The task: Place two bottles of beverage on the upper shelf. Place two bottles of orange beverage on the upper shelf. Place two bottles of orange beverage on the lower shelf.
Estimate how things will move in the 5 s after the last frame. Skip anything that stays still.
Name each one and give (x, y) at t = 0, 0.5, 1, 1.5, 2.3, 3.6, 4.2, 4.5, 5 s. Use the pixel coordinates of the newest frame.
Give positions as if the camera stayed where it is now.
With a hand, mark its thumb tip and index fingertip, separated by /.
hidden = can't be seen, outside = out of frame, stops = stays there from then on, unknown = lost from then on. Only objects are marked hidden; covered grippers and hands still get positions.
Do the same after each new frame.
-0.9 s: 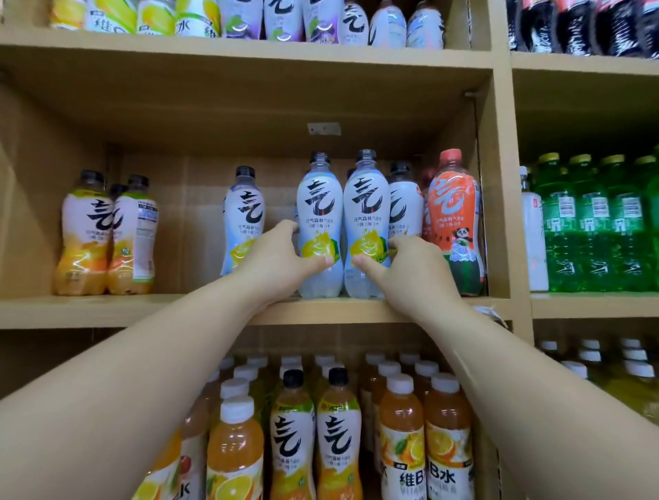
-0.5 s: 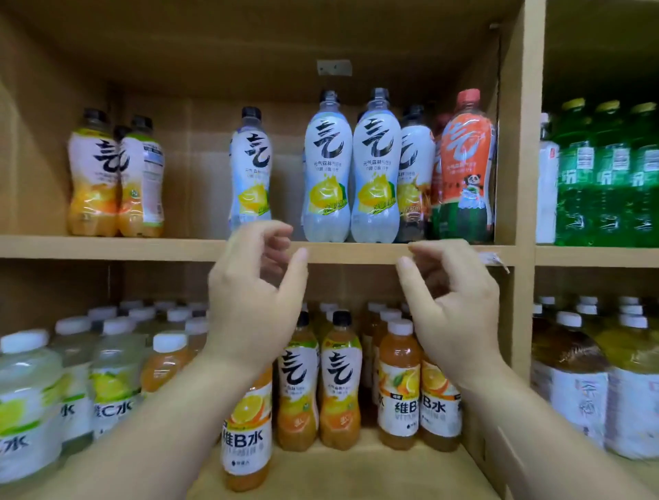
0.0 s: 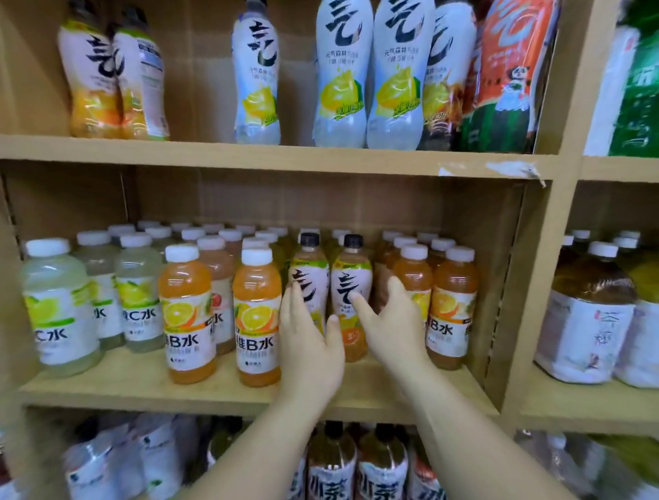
black-capped orange soda bottle: (308, 292) (309, 295) (326, 298) (330, 299) outside (64, 60) (47, 56) (49, 65) (49, 65)
black-capped orange soda bottle: (351, 297) (352, 300) (395, 322) (400, 330) (175, 50) (116, 70) stops
left hand: (330, 311)/(291, 278) (319, 319)/(289, 309) (335, 325)/(310, 312) (340, 336)/(314, 297) outside (62, 98)/(33, 83) (28, 84)/(14, 65) (47, 215)/(31, 186) (197, 345)/(177, 307)
right hand: (352, 293)/(375, 292) (341, 312)/(360, 300) (384, 336)/(400, 309) (382, 352)/(401, 322) (143, 77)/(167, 83) (97, 108)/(127, 110) (94, 45)/(119, 59) (148, 141)/(151, 143) (236, 339)/(277, 301)

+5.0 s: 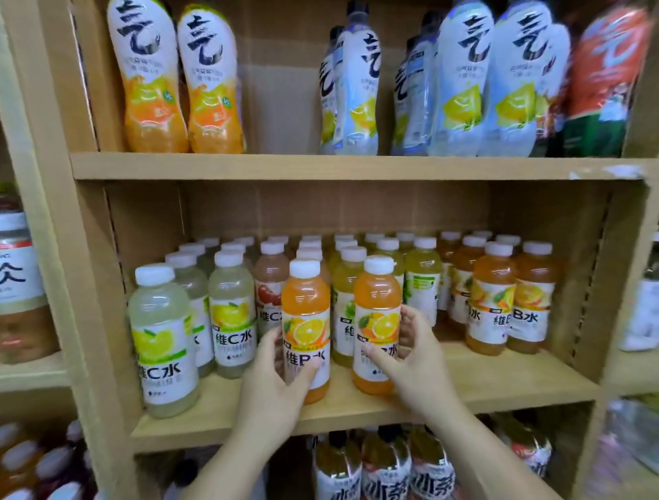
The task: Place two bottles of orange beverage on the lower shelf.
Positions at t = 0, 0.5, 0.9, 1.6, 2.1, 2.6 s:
white-capped orange vitamin B bottle: (306, 330) (347, 333) (430, 325) (506, 315) stops
white-capped orange vitamin B bottle: (377, 325) (407, 330) (512, 321) (562, 316) (558, 311) (561, 310)
left hand: (317, 360)/(289, 324) (363, 374)/(337, 335) (447, 362)/(422, 326) (529, 348)/(493, 315) (523, 353)/(494, 306) (523, 352)/(493, 308)
right hand: (360, 349)/(389, 307) (396, 354)/(421, 313) (498, 343)/(523, 303) (568, 348)/(620, 305) (563, 345)/(605, 304) (556, 343)/(606, 304)

